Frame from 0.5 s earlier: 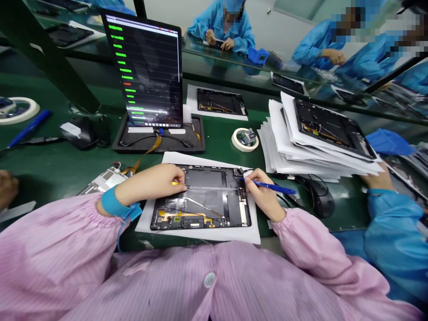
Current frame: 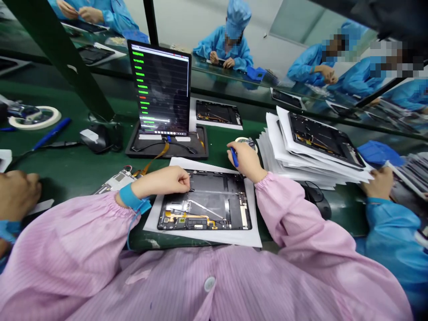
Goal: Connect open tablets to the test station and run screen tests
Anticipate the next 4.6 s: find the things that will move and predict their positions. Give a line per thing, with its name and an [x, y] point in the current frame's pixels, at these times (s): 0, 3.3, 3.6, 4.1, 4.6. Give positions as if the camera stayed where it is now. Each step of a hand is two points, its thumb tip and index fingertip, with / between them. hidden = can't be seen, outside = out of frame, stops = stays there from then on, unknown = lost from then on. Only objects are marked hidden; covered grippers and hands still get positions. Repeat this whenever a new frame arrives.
blue pen: [234, 157] hidden [204, 145] stops
open black tablet: hidden [276, 103] [228, 186] [216, 194] [203, 198]
white paper sheet: hidden [269, 132] [227, 198] [213, 202] [201, 205]
orange ribbon cable: hidden hidden [163, 133] [162, 134] [183, 185]
left hand: [186, 190]/[187, 193] [164, 130]/[171, 141] [163, 135]/[168, 137] [162, 137]/[168, 138] [182, 184]/[185, 186]
right hand: [230, 152]/[228, 148] [323, 106]/[322, 94] [262, 186]/[260, 178] [253, 194]/[253, 183] [191, 189]/[191, 189]

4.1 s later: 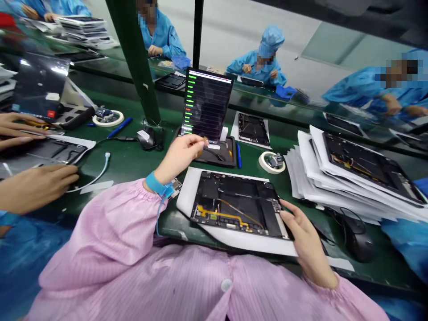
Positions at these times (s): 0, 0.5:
open black tablet: [239, 204] [229, 205]
white paper sheet: [235, 212] [227, 211]
orange ribbon cable: [205, 142] [212, 190]
left hand: [205, 144]/[208, 146] [211, 188]/[213, 190]
right hand: [281, 210]/[279, 200] [218, 194]/[218, 194]

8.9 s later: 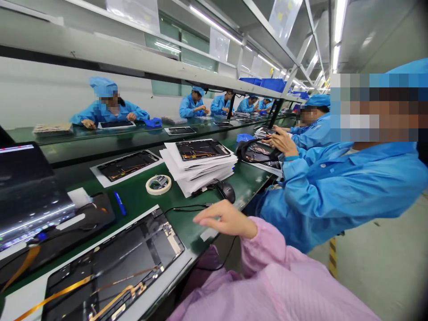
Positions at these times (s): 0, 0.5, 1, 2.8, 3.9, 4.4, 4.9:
open black tablet: [128, 165] [128, 165] [128, 165] [197, 140] [167, 151] stops
white paper sheet: [126, 168] [126, 168] [126, 168] [194, 145] [157, 156] stops
right hand: [206, 215]/[199, 203] [175, 226]/[169, 223] [173, 211]/[166, 205] [219, 130]/[221, 134] unknown

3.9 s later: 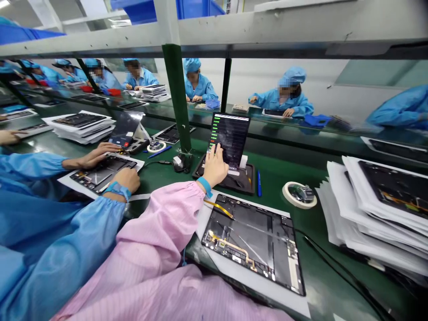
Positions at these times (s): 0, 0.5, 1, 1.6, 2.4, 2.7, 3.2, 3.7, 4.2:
black plug cable: [321, 252] [321, 252] [321, 252] [317, 259] [308, 265] [302, 260] [308, 267] [310, 269] [306, 264]
left hand: [224, 164]/[222, 149] [260, 201]/[258, 197] [259, 208]/[256, 211] [269, 214]/[257, 213] [271, 219]/[254, 218] stops

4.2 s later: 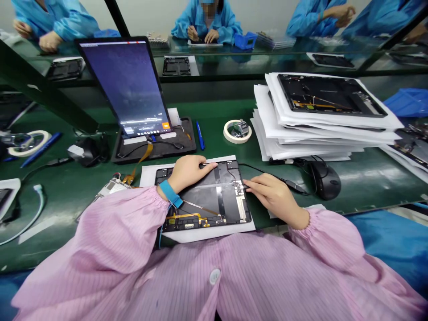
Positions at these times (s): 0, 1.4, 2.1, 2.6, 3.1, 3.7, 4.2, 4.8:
open black tablet: [204, 195] [204, 195] [204, 195] [204, 195] [204, 195] [204, 195] [204, 195] [195, 195]
left hand: [218, 164]/[204, 172] [123, 109]/[118, 109] [126, 86]/[96, 80] [221, 170]/[213, 167] [213, 166]/[208, 165] [212, 168]/[207, 168] [210, 166]/[207, 167] [214, 159]/[206, 164]
right hand: [250, 188]/[242, 184] [246, 188]/[244, 181] [247, 188]/[245, 182] [249, 186]/[244, 189] [242, 166]/[231, 156] [252, 187]/[252, 182] [241, 188]/[247, 191] [240, 188]/[242, 170]

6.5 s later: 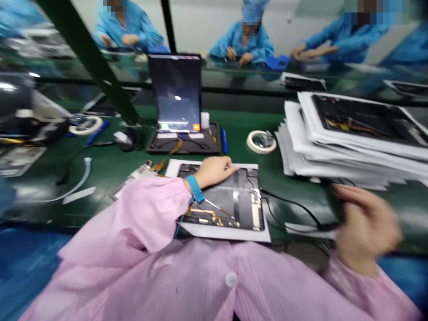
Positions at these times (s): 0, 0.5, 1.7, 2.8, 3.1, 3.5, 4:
black plug cable: [281, 199] [280, 201] [273, 203] [275, 200] [275, 200] [275, 200] hidden
left hand: [240, 170]/[230, 172] [239, 171]/[228, 176] [240, 171]/[228, 175] [242, 170]/[231, 173] [242, 170]/[232, 173] [244, 169]/[235, 168] [155, 126]/[154, 118]

